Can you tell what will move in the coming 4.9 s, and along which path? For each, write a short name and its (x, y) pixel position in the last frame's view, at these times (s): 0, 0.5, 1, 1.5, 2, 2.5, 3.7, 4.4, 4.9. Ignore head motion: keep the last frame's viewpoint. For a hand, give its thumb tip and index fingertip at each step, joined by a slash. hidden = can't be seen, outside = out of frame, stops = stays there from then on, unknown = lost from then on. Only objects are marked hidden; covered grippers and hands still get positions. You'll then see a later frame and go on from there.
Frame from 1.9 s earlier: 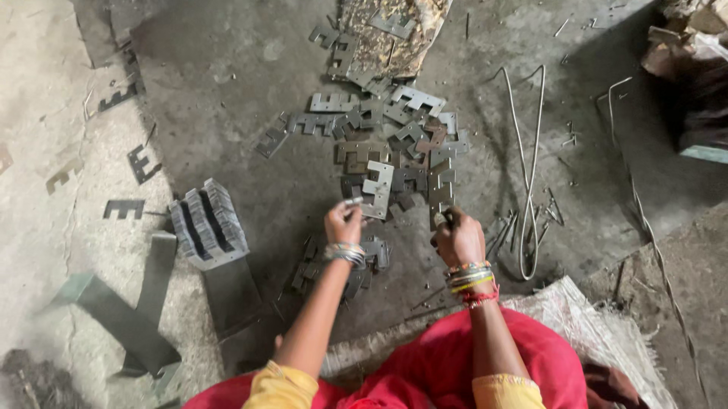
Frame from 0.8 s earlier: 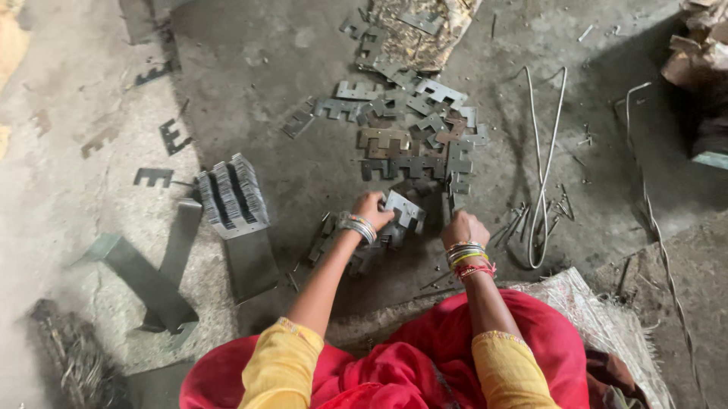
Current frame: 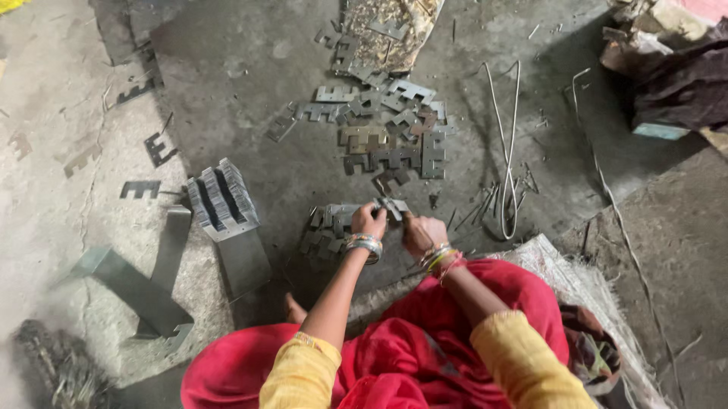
dark grey E-shaped metal plate: (390, 203) (393, 180) (400, 194) (404, 212) (391, 182) (402, 206) (407, 201) (401, 194) (390, 194)
left hand: (386, 208)/(377, 207) (386, 207)/(381, 207) (388, 209)/(380, 208) (389, 208)/(382, 210) (389, 212)/(384, 214) (388, 213)/(384, 212) (386, 203)/(379, 210) (371, 196)/(366, 200) (368, 188)/(365, 196)
right hand: (406, 228)/(406, 214) (411, 221)/(409, 210) (410, 217)/(408, 208) (420, 230)/(422, 228) (413, 219)/(414, 212) (413, 224)/(415, 209) (414, 229)/(419, 229) (420, 216)/(422, 208) (411, 221)/(407, 207)

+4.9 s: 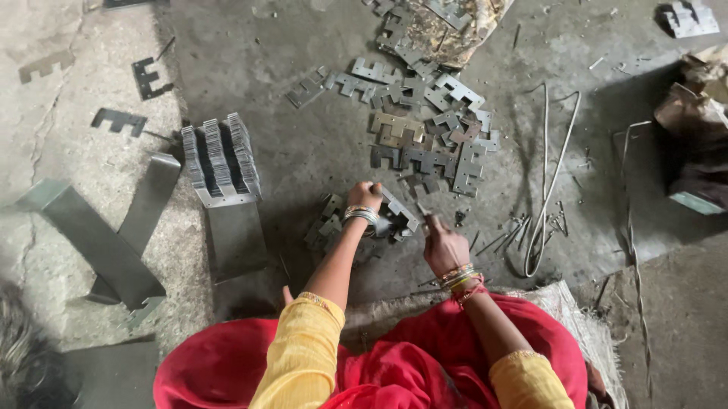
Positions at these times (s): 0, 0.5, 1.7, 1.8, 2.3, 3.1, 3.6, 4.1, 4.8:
light grey E-shaped metal plate: (397, 211) (390, 206) (412, 214) stops
dark grey E-shaped metal plate: (419, 202) (454, 196) (471, 259) (467, 261) (459, 266) (484, 265) stops
left hand: (380, 180)/(374, 187) (372, 189)/(364, 195) (344, 276)/(340, 279) (343, 276)/(338, 278) (353, 260)/(347, 262) (385, 303)/(378, 297) (395, 311)/(385, 305) stops
right hand: (430, 233)/(429, 217) (455, 224)/(456, 209) (475, 257)/(496, 249) (476, 255)/(493, 246) (464, 274)/(467, 263) (395, 310)/(417, 282) (397, 316)/(410, 286) (403, 313)/(414, 285) (405, 309)/(416, 282)

